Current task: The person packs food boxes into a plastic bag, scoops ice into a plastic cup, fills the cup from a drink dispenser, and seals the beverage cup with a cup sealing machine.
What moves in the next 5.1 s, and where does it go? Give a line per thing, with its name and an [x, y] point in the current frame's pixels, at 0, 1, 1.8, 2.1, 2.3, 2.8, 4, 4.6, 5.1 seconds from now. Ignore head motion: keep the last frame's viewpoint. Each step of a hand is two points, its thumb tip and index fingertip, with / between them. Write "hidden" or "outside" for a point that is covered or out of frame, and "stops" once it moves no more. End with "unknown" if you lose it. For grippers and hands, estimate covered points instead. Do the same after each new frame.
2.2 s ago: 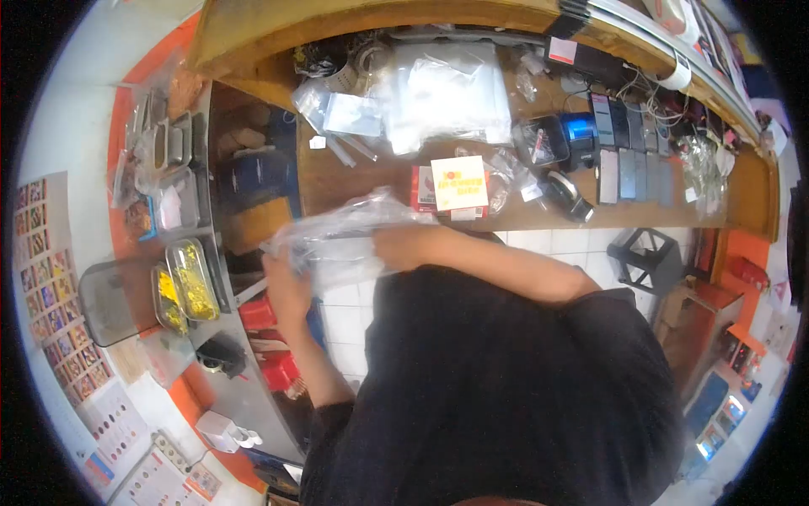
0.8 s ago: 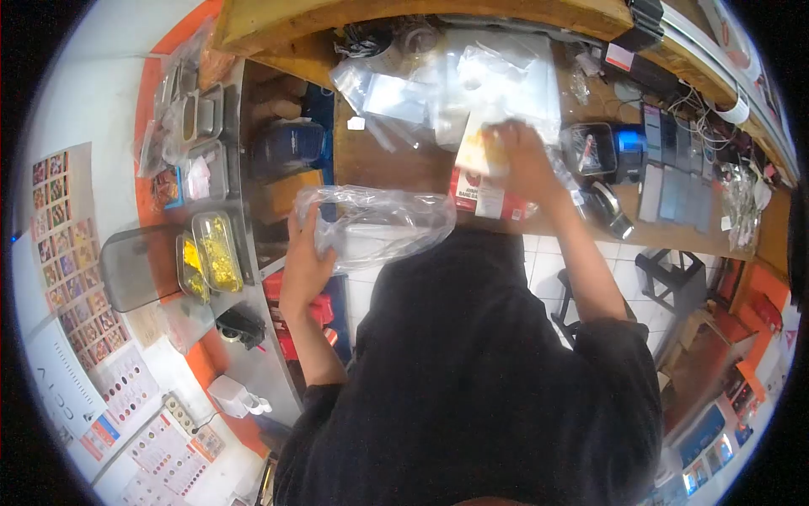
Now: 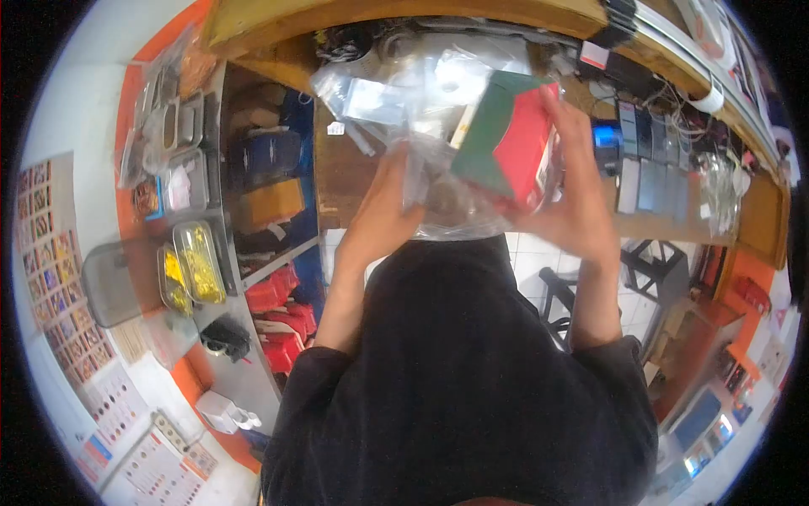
clear plastic bag: [455, 190] [401, 198] [401, 208] [399, 205] [392, 203] [416, 193] [371, 178] [392, 173] [367, 180]
red food box: [508, 139] [412, 195] [403, 188] stops
small white box with yellow lettering: [465, 126] [465, 126] [450, 107] [397, 206] [402, 197] [410, 188] stops
left hand: [410, 204]/[398, 145] [356, 226]/[344, 174] [353, 241]/[339, 178] [352, 242]/[344, 176] [348, 237]/[339, 174] [361, 238]/[347, 183] [327, 237]/[311, 178] [345, 187]/[326, 154] [341, 213]/[341, 185]
right hand: [501, 205]/[524, 102] [396, 211]/[377, 189] [456, 158]/[444, 79] [415, 232]/[372, 193] [430, 229]/[396, 192] [519, 27]/[522, 19] [476, 215]/[457, 194] [356, 53]/[356, 39] [362, 37]/[356, 30]

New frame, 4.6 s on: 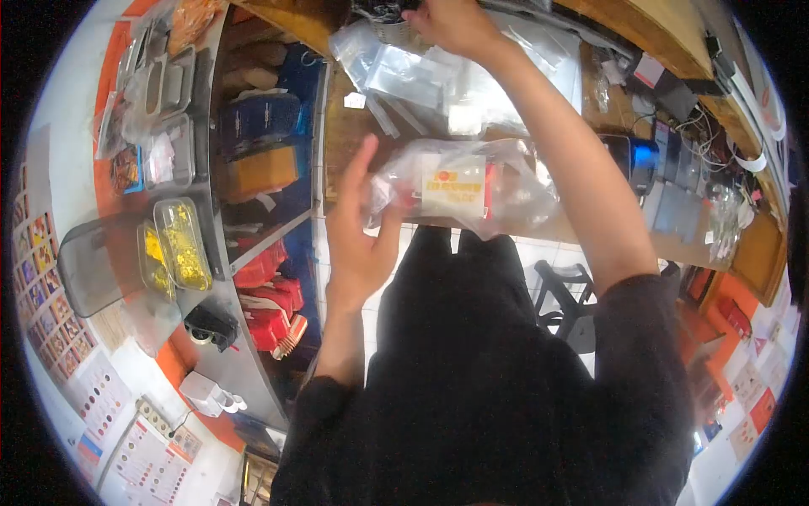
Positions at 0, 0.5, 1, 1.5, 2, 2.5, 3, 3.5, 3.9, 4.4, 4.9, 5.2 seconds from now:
clear plastic bag: [458, 187] [427, 193] [441, 191] [462, 200] [463, 193] [454, 191] [459, 174] [504, 173] [512, 180] [515, 187] [489, 182] [512, 192]
left hand: [391, 195]/[369, 147] [382, 228]/[388, 193] [383, 209]/[367, 155] [384, 218]/[376, 163] [448, 207]/[437, 143] [475, 206]/[465, 170] [477, 175]/[473, 168] [509, 189]/[503, 173] [506, 202]/[508, 190] [504, 211]/[509, 199] [463, 203]/[465, 192] [504, 200]/[507, 195]
right hand: [412, 15]/outside outside [575, 133]/[576, 116] [538, 236]/[537, 229] [495, 225]/[503, 166] [476, 220]/[470, 189] [550, 166]/[549, 160] [610, 165]/[610, 164] [611, 164]/[611, 163] [602, 166]/[601, 165] [612, 167]/[612, 165] [640, 180]/[637, 180]

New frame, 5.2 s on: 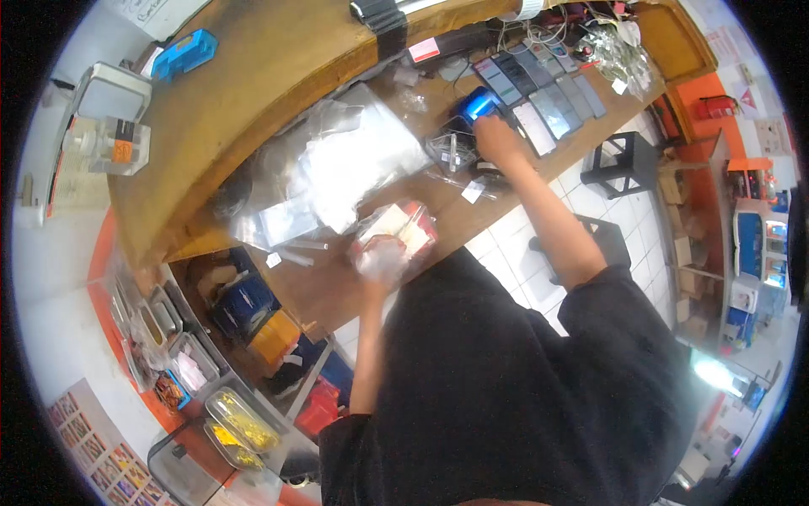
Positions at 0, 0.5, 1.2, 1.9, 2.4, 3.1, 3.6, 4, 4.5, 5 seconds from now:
clear plastic bag: [392, 240] [381, 238] [380, 227] [391, 232] [398, 233] [396, 232] [391, 236] stops
left hand: [387, 251]/[394, 244] [394, 249]/[393, 245] [403, 260]/[400, 252] [391, 265]/[387, 255] [396, 264]/[389, 256] [383, 246]/[377, 240] [373, 250]/[369, 243] [587, 324]/[584, 318] [478, 307]/[468, 294] [516, 209]/[504, 194]
right hand: [479, 131]/[479, 133] [404, 245]/[405, 238] [387, 250]/[386, 241] [406, 252]/[410, 230] [418, 269]/[415, 263] [406, 277]/[404, 274] [443, 267]/[440, 259] [625, 267]/[613, 236] outside [541, 1]/[563, 1]

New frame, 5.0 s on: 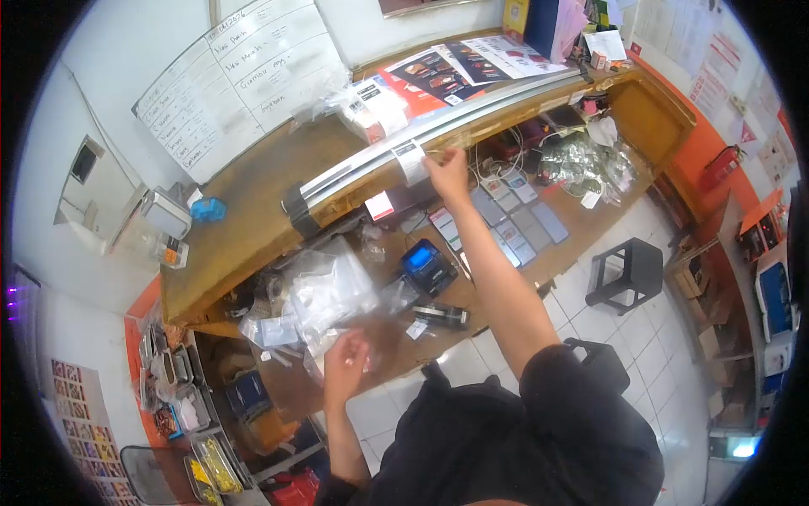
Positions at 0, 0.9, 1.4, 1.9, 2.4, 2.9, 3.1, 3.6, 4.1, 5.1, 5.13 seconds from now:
clear plastic bag: [331, 354] [331, 354] [331, 354] [331, 354] [331, 354] [336, 351] [345, 349] [337, 345] [358, 356] hidden hidden
small white box with yellow lettering: [333, 354] [333, 354] [333, 354] [333, 354] [333, 354] [327, 349] [333, 347] [340, 352] [356, 354] hidden hidden
white paper receipt: [412, 162] [444, 355] [448, 359] [444, 358] [417, 376] [330, 370] [332, 368] [339, 370] [349, 372] hidden hidden
black tape dispenser: [441, 315] [440, 313] [419, 315] [421, 316] [421, 316] [421, 316] [421, 316] [421, 316] [421, 316] hidden hidden
left hand: [367, 344]/[364, 333] [443, 352]/[440, 346] [447, 351]/[446, 346] [438, 343]/[445, 338] [403, 367]/[404, 365] [317, 365]/[312, 361] [317, 368]/[313, 364] [336, 352]/[331, 339] [328, 338]/[331, 306] unknown
right hand: [426, 161]/[453, 149] [466, 323]/[458, 305] [429, 331]/[431, 331] [457, 366]/[461, 369] [428, 371]/[435, 370] [342, 362]/[349, 357] [357, 352]/[357, 347] [386, 349]/[391, 350] [478, 390]/[484, 391] [661, 498]/[661, 494] [657, 503]/[657, 500]

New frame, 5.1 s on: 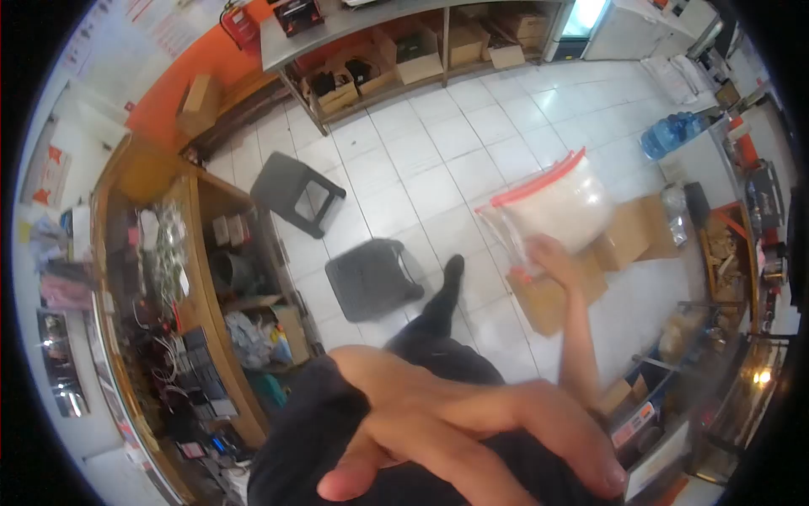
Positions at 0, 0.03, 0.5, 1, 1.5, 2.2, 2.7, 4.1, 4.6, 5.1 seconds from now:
left hand: [348, 479]/outside [358, 429]/[530, 503] outside [448, 89]/[442, 95] [496, 24]/[492, 27] outside outside outside stops
right hand: [534, 256]/[531, 247] [550, 249]/[549, 241] [564, 307]/[562, 310] [567, 58]/[567, 59] outside outside outside stops

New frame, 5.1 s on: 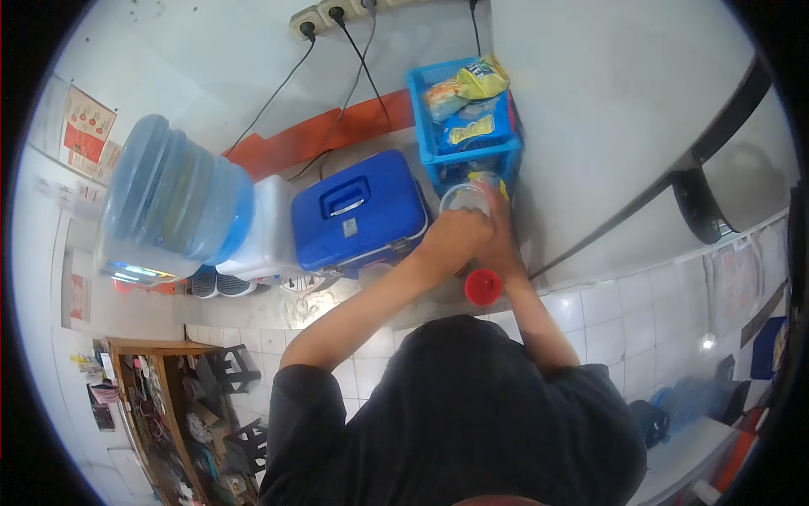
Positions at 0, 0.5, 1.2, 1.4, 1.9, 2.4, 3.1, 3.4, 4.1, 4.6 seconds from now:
clear plastic cup: [466, 209] [469, 211] [461, 219] [460, 220] [463, 191] [375, 309] [337, 343] [314, 326] [314, 305] [306, 290]
blue cooler lid: [358, 210] [358, 210] [358, 210] [358, 210] [358, 210] [358, 210] [345, 215] [331, 213] [342, 135] [342, 135]
left hand: [473, 238]/[471, 233] [474, 234]/[475, 225] [468, 241]/[466, 238] [471, 246]/[461, 244] [465, 214]/[459, 211] [354, 295]/[347, 280] [277, 336]/[308, 304] [276, 331]/[293, 293] [311, 304]/[300, 278] [301, 290]/[292, 263]
right hand: [458, 232]/[482, 184] [465, 230]/[492, 184] [460, 239]/[483, 189] [456, 241]/[475, 195] [465, 232]/[495, 192] [472, 228]/[491, 195] [361, 257]/[327, 220] [341, 244]/[311, 207] [374, 207]/[375, 206] [374, 218]/[379, 216]

